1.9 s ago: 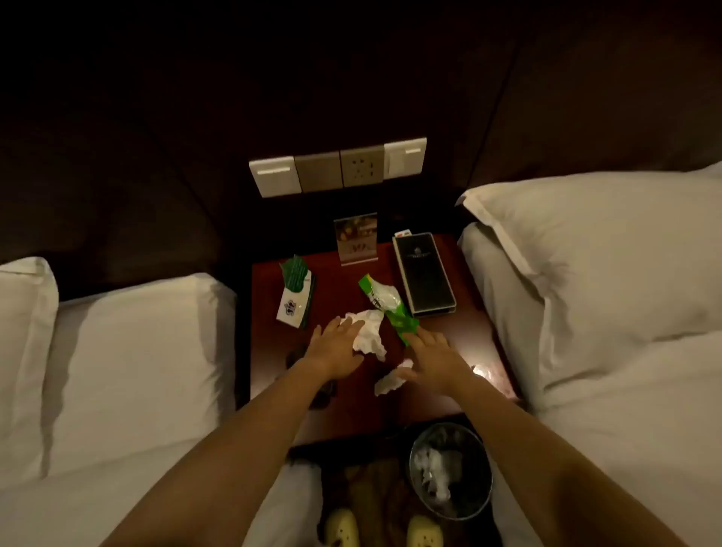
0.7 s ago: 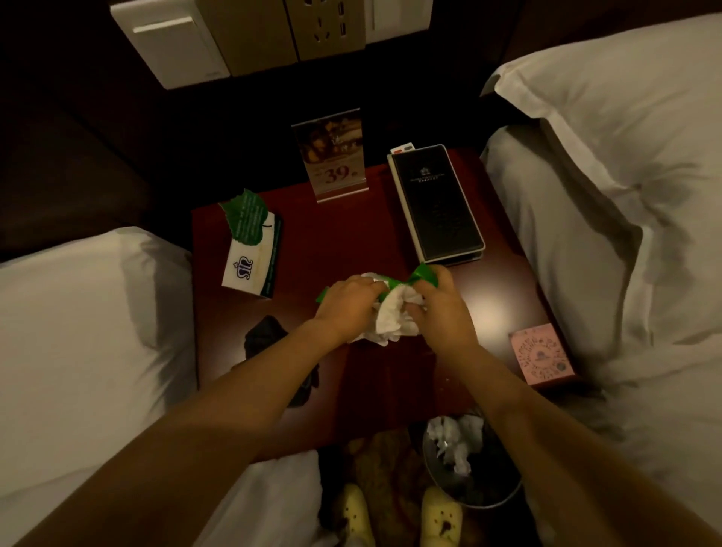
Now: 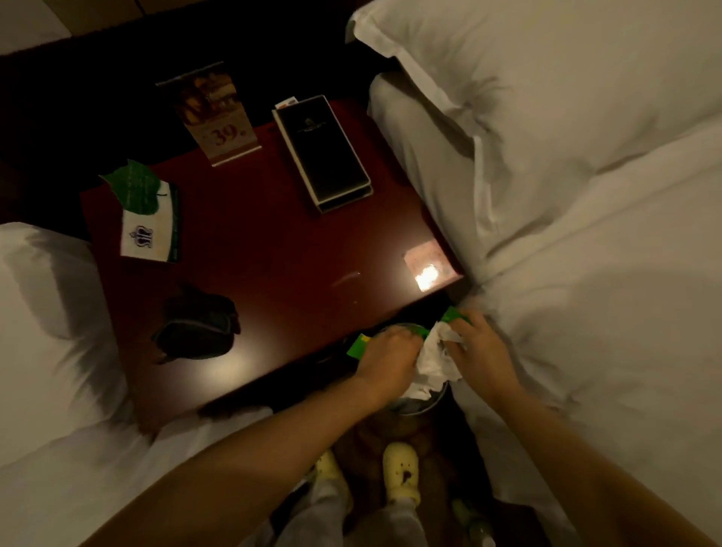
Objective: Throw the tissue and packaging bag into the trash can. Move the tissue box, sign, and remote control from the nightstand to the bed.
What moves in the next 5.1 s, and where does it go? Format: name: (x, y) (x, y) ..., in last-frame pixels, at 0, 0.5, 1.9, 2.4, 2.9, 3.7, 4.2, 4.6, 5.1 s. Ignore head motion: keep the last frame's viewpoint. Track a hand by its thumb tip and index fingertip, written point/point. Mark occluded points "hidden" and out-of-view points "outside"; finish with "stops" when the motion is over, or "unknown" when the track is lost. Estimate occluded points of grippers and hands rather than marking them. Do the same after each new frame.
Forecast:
crumpled white tissues and green wrapper: (424, 356) (419, 371) (332, 350) hidden hidden hidden hidden hidden hidden
white card with green leaf: (146, 214) (146, 214) (146, 214) (145, 222) (4, 318) outside stops
acrylic sign printed with 39: (214, 116) (214, 116) (214, 116) (214, 116) (214, 116) (214, 116) (214, 116) (214, 116) (158, 176)
left hand: (411, 351)/(411, 350) (405, 366)/(408, 348) (160, 278)/(113, 263) (109, 242)/(121, 242) outside outside (105, 214)/(76, 179) (190, 130)/(175, 116) (119, 182)/(128, 178)
right hand: (448, 340)/(445, 322) (433, 366)/(428, 350) (217, 262)/(222, 238) (144, 200)/(161, 167) outside/(14, 255) outside (160, 194)/(176, 171) (242, 130)/(250, 105) (179, 176)/(170, 143)

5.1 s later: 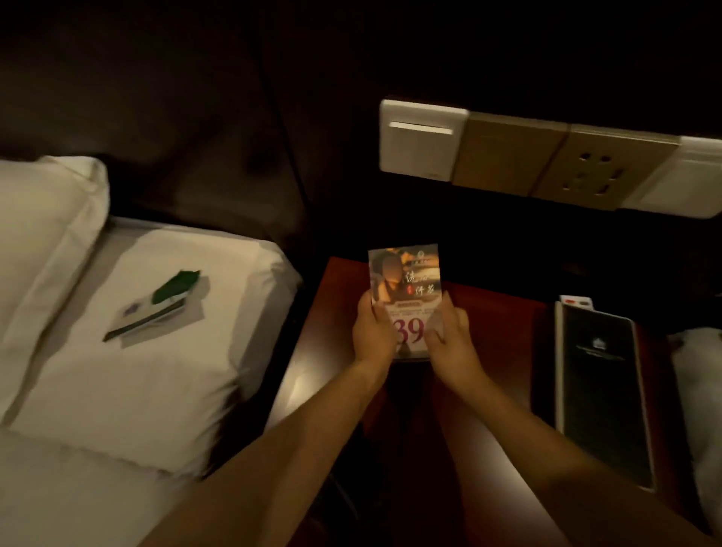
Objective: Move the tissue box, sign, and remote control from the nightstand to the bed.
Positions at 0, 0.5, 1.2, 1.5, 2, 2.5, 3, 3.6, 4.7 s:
acrylic sign printed with 39: (407, 301) (176, 366) (110, 403) stops
black leather remote control case: (601, 389) (601, 389) (601, 389) (601, 389) (601, 389) (586, 387) (549, 377) (290, 347) outside
left hand: (378, 298)/(384, 291) (123, 381)/(138, 367) (71, 394)/(62, 373) (214, 365)/(217, 324) (449, 370)/(447, 329) (564, 407)/(542, 371) (518, 390)/(510, 356) (252, 380)/(245, 350) outside
right hand: (430, 324)/(443, 286) (186, 376)/(191, 337) (137, 394)/(168, 360) (272, 369)/(310, 331) (551, 396)/(583, 378) (622, 404)/(630, 417) (583, 380)/(583, 393) (310, 348)/(326, 348) (38, 501)/(65, 474)

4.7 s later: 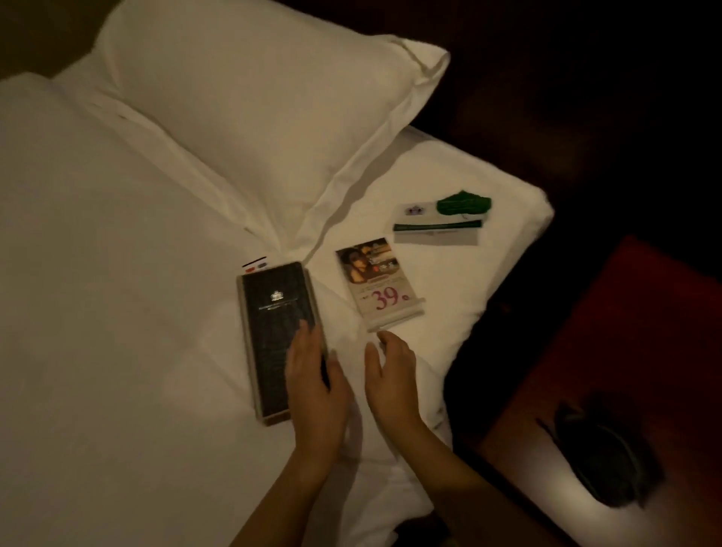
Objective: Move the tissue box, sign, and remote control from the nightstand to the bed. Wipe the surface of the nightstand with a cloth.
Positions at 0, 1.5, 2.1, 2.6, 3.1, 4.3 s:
dark cleaning cloth: (604, 455) outside outside outside outside outside
left hand: (330, 355)/(313, 320) outside outside stops
right hand: (371, 344)/(377, 331) outside outside outside outside outside

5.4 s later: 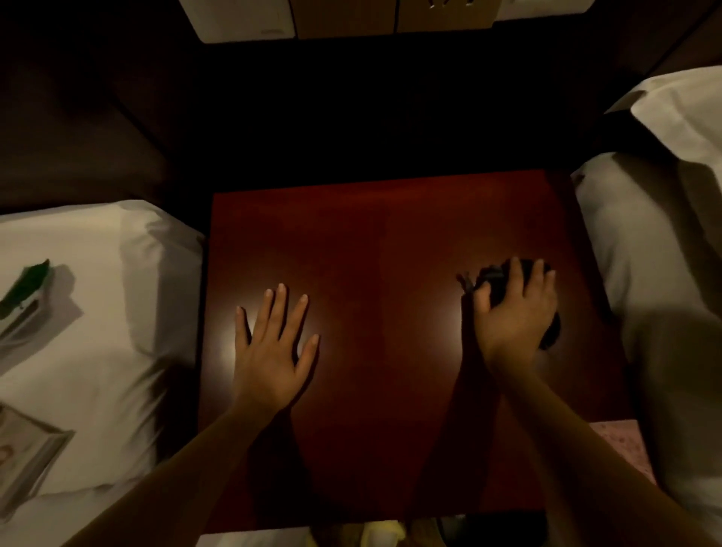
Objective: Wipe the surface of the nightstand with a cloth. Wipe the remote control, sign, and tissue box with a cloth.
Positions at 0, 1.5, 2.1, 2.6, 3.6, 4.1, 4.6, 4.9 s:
dark cleaning cloth: (513, 299) (352, 239) (350, 369) outside outside outside outside outside
left hand: (311, 336)/(299, 295) (312, 336)/(302, 297) (283, 383)/(280, 342) outside/(80, 537) outside outside outside outside
right hand: (488, 283)/(517, 261) (323, 255)/(311, 221) (309, 387)/(317, 324) outside/(145, 528) outside outside unknown

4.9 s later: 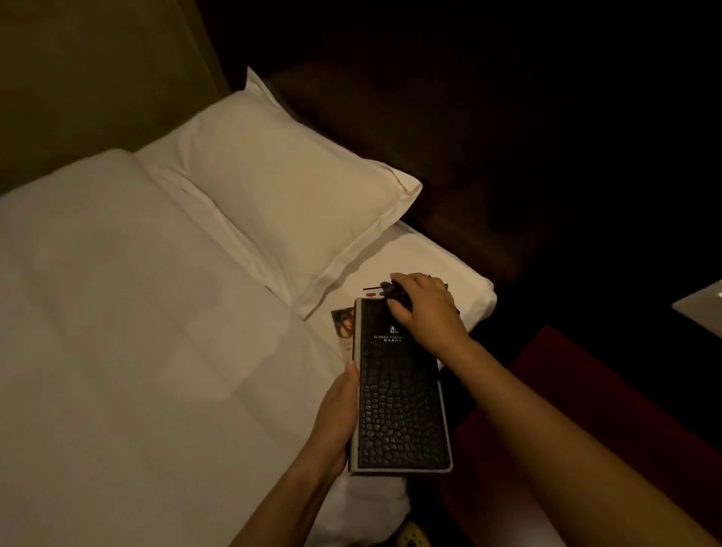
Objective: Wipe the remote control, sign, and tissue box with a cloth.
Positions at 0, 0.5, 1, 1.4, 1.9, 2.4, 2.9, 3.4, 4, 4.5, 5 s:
white card with green leaf: (413, 292) (413, 292) (413, 292) (413, 292) (413, 292) (413, 292) (413, 292) (413, 292) (413, 292) (417, 294) (462, 306)
acrylic sign printed with 39: (344, 329) (344, 329) (344, 329) (362, 338) (360, 325) (386, 319) (370, 317) (363, 312) (363, 331) stops
black leather remote control case: (399, 385) (311, 387) (290, 379) (286, 371) stops
dark cleaning cloth: (412, 299) (411, 341) (408, 346) (416, 356) (368, 333) (388, 315) (440, 342) (393, 381) (432, 368) (461, 346) (447, 317)
left hand: (355, 357)/(387, 370) (301, 381)/(296, 386) (300, 346)/(294, 335) (347, 340)/(346, 339) (341, 334)/(350, 332) (374, 326)/(382, 311) (359, 331)/(362, 325) (358, 327)/(361, 319) (363, 300)/(353, 288) (395, 294)/(394, 289) (429, 317)/(432, 305)
right hand: (391, 299)/(393, 274) (398, 324)/(402, 309) (395, 327)/(403, 315) (404, 331)/(417, 325) (347, 331)/(351, 306) (362, 313)/(361, 287) (431, 318)/(437, 303) (384, 359)/(390, 340) (429, 343)/(438, 334) (459, 322)/(472, 311) (431, 307)/(441, 287)

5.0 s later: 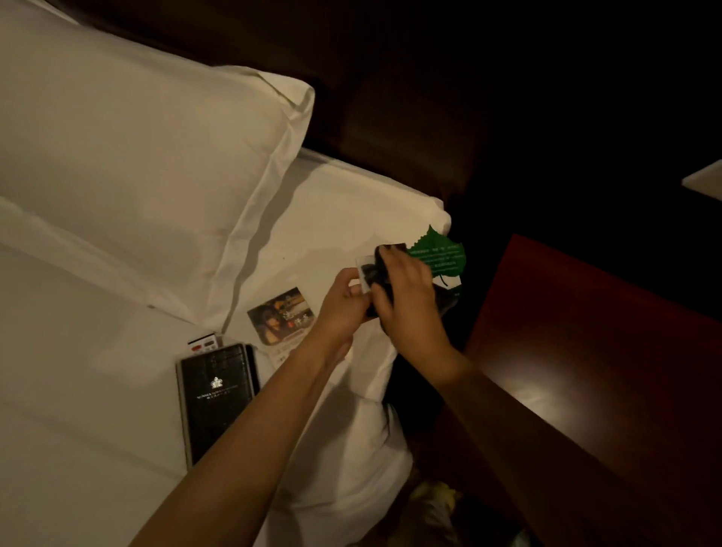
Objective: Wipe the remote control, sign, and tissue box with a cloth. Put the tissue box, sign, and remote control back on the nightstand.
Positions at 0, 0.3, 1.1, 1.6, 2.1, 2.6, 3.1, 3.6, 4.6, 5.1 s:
white card with green leaf: (417, 266) (451, 297) (569, 260) (561, 249) stops
acrylic sign printed with 39: (287, 325) (287, 325) (287, 325) (287, 325) (287, 325) (293, 336) (342, 304) (623, 302) outside (721, 299)
dark cleaning cloth: (400, 282) (476, 300) (599, 435) (561, 443) stops
left hand: (377, 293)/(377, 276) (420, 313)/(422, 292) (520, 263)/(518, 245) (514, 255)/(513, 233) (410, 297)/(413, 284) (283, 328)/(266, 332) (338, 327)/(334, 313) (587, 328)/(610, 288) (665, 321)/(672, 269) (576, 336)/(575, 299)
right hand: (376, 282)/(382, 246) (460, 296)/(468, 260) (582, 417)/(596, 391) (536, 437)/(557, 412) (504, 360)/(503, 342) (336, 339)/(333, 330) (375, 328)/(367, 320) (615, 334)/(621, 311) (681, 332)/(713, 303) (639, 364)/(648, 343)

